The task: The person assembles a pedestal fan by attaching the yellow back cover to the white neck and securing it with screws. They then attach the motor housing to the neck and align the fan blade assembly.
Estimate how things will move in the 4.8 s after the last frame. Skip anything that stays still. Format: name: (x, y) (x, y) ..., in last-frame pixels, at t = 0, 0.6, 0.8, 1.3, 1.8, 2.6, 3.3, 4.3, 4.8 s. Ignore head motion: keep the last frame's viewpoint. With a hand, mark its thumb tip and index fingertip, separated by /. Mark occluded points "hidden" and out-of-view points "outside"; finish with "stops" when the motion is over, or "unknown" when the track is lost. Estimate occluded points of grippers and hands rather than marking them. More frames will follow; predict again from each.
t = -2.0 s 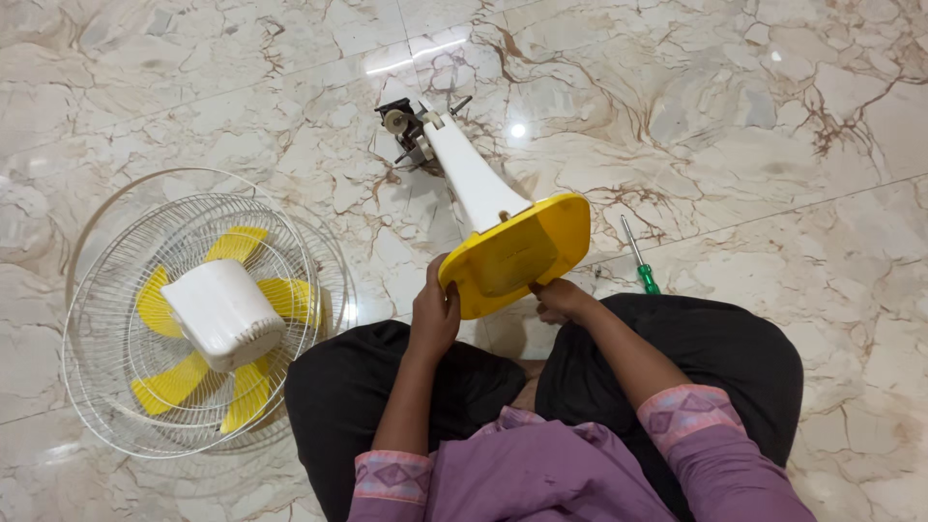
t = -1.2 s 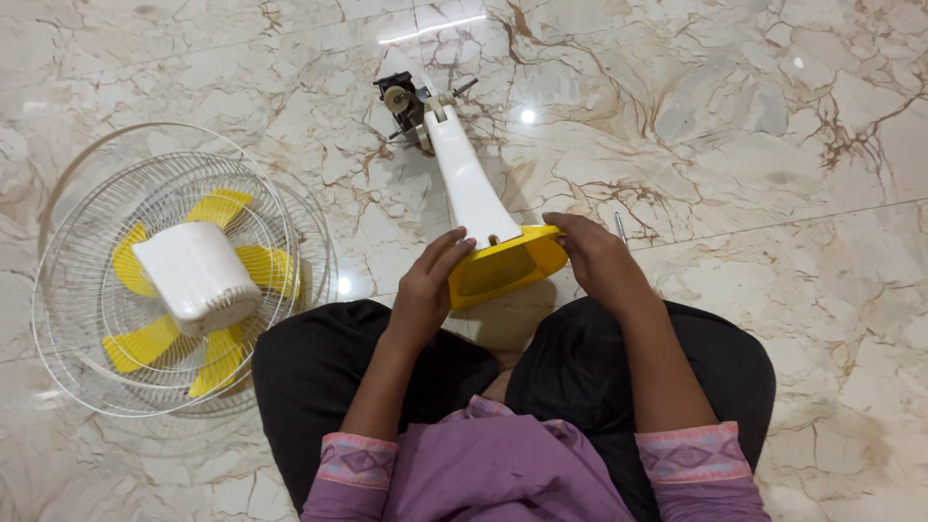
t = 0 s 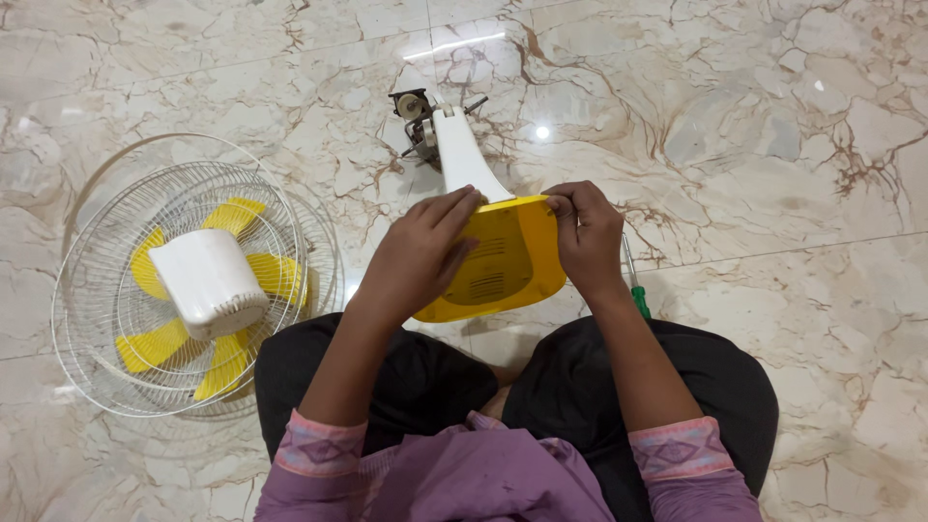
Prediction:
white fan stand with yellow base: (490, 215) (487, 219) (487, 221) (478, 208) (462, 230) (470, 257) (466, 248) (482, 226) (474, 217)
left hand: (466, 245)/(473, 197) (463, 223)/(481, 200) (466, 223)/(483, 200) (470, 252)/(495, 221) (458, 281)/(477, 250) (475, 304)/(486, 276) (493, 295)/(500, 282) (525, 276)/(534, 278) (527, 268)/(524, 271)
right hand: (555, 193)/(553, 194) (529, 210)/(521, 197) (531, 215)/(517, 196) (525, 231)/(530, 227) (505, 262)/(511, 251) (516, 291)/(504, 275) (509, 299)/(515, 275) (614, 239)/(582, 274) (587, 297)/(578, 275)

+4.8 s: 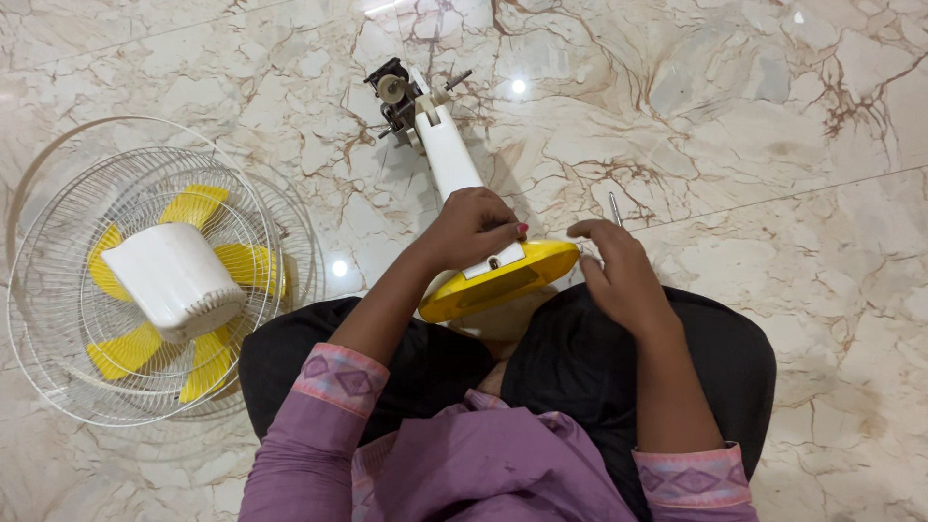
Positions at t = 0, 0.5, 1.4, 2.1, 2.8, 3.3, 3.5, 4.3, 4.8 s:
white fan stand with yellow base: (458, 177) (457, 172) (500, 253) (478, 217) (460, 210) (419, 218) (415, 214) (448, 242) (455, 242)
left hand: (520, 231)/(516, 234) (526, 236)/(510, 234) (534, 187)/(516, 194) (512, 257)/(505, 241) (498, 245)/(490, 234) (398, 192)/(399, 171) (398, 189)/(398, 169) (455, 203)/(449, 188) (463, 209)/(458, 195)
right hand: (585, 257)/(575, 233) (567, 253)/(555, 240) (563, 248)/(549, 235) (623, 254)/(635, 235) (578, 250)/(573, 238) (574, 246)/(574, 242) (568, 218)/(566, 215) (474, 220)/(484, 215) (478, 219)/(482, 209)

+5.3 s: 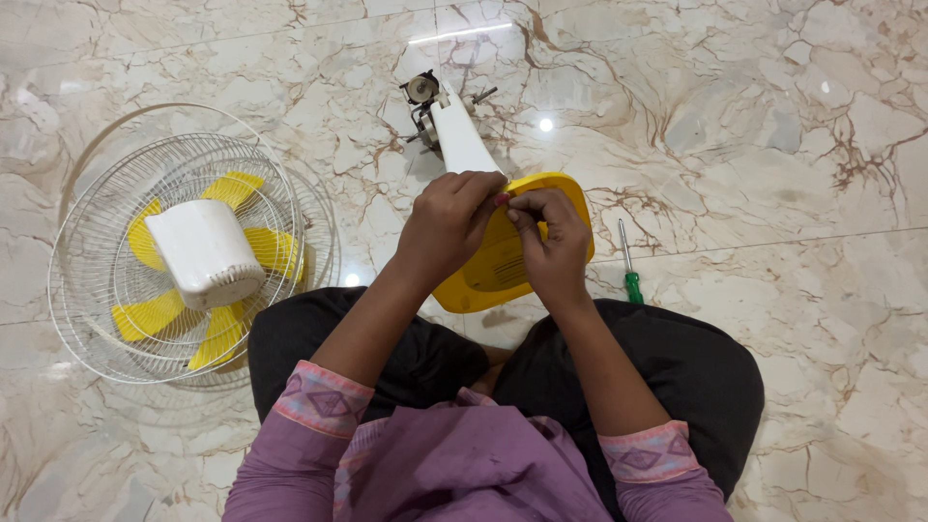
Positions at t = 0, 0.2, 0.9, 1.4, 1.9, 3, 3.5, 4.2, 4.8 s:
white fan stand with yellow base: (494, 229) (496, 229) (493, 177) (512, 196) (503, 192) (501, 183) (506, 187) stops
left hand: (501, 197)/(499, 185) (501, 197)/(501, 185) (527, 213)/(528, 196) (539, 242)/(546, 215) (520, 233)/(517, 208) (520, 223)/(518, 199) (528, 229)/(524, 206) (532, 235)/(532, 210) (540, 237)/(539, 213)
right hand: (513, 209)/(516, 203) (512, 206)/(515, 201) (530, 218)/(537, 214) (548, 237)/(553, 233) (537, 235)/(547, 232) (535, 230)/(542, 227) (544, 226)/(547, 233) (551, 231)/(547, 239) (555, 231)/(557, 236)

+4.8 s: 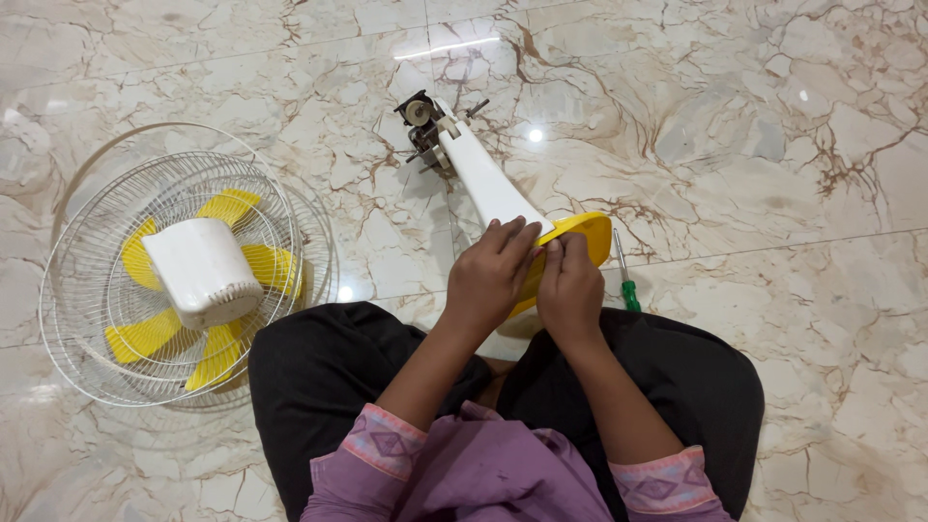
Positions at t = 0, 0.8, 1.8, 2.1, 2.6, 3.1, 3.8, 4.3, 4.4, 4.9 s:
white fan stand with yellow base: (503, 206) (502, 202) (500, 199) (502, 200) (513, 215) (472, 199) (460, 188) (461, 192) stops
green-handled screwdriver: (625, 273) (625, 273) (625, 273) (625, 273) (625, 273) (628, 261) (640, 199) (512, 262) (510, 262) (511, 271)
left hand: (538, 249)/(536, 225) (526, 243)/(528, 218) (526, 238)/(526, 215) (531, 240)/(531, 217) (506, 224)/(511, 201) (452, 186)/(456, 168) (441, 163)/(441, 149) (447, 169)/(446, 157) stops
right hand: (552, 243)/(554, 248) (537, 242)/(546, 238) (541, 239)/(549, 236) (544, 237)/(551, 235) (575, 227)/(566, 234) (631, 290)/(642, 279) (666, 219)/(677, 217) (556, 275)/(580, 269) (555, 276)/(579, 267) (552, 284)/(574, 279)

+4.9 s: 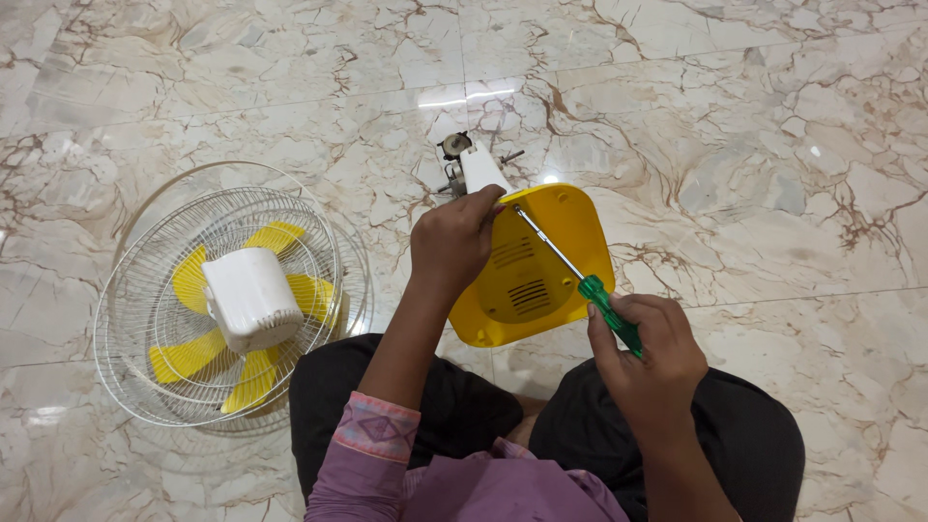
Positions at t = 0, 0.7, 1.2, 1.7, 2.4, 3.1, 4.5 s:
white fan stand with yellow base: (510, 228) (525, 232) (531, 233) (544, 234) stops
green-handled screwdriver: (583, 280) (596, 292) (606, 294) (623, 301) (645, 305) (634, 309) (623, 313)
small metal screw: (518, 209) (534, 219) (540, 222) (555, 227) (551, 233) (551, 237) (546, 240)
left hand: (499, 208)/(499, 195) (517, 218)/(514, 206) (521, 223)/(521, 209) (538, 230)/(537, 220) (533, 237)/(535, 224) (534, 241)/(535, 227) (525, 246)/(530, 230)
right hand: (595, 309)/(618, 304) (606, 318)/(628, 298) (608, 329)/(625, 316) (619, 330)/(635, 322) (629, 337)/(650, 314) (627, 324)/(641, 325) (609, 332)/(628, 331)

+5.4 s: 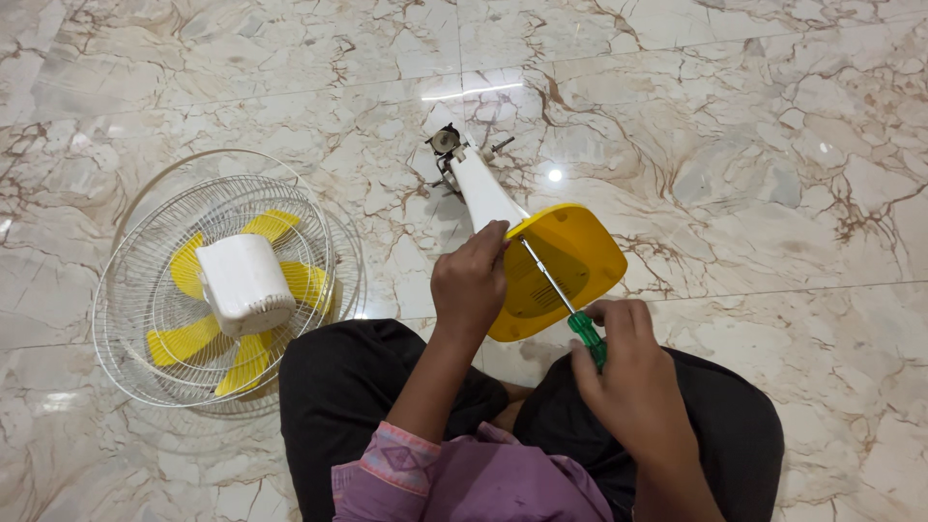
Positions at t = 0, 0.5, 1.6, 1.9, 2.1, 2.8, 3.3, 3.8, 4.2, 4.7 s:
white fan stand with yellow base: (522, 232) (525, 233) (493, 235) (485, 251) (490, 258) (497, 281) (498, 269) (503, 234) (507, 231) (496, 233)
green-handled screwdriver: (570, 307) (567, 312) (510, 317) (493, 345) (487, 366) (499, 384) (483, 387) (464, 379) (460, 377) (459, 367)
small metal screw: (522, 239) (526, 240) (455, 251) (442, 271) (446, 286) (456, 316) (448, 317) (434, 302) (430, 302) (418, 308)
left hand: (502, 247)/(506, 228) (505, 246)/(509, 231) (443, 265)/(440, 238) (438, 287)/(434, 262) (443, 303)/(437, 272) (469, 321)/(449, 263) (468, 322)/(460, 273) (462, 311)/(450, 281) (471, 312)/(460, 287) (416, 294)/(446, 288)
right hand: (576, 341)/(594, 311) (574, 337)/(583, 321) (518, 345)/(526, 321) (501, 374)/(510, 342) (492, 394)/(502, 370) (502, 402)/(515, 394) (485, 400)/(495, 395) (481, 382)/(471, 383) (454, 406)/(466, 376) (460, 391)/(468, 366)

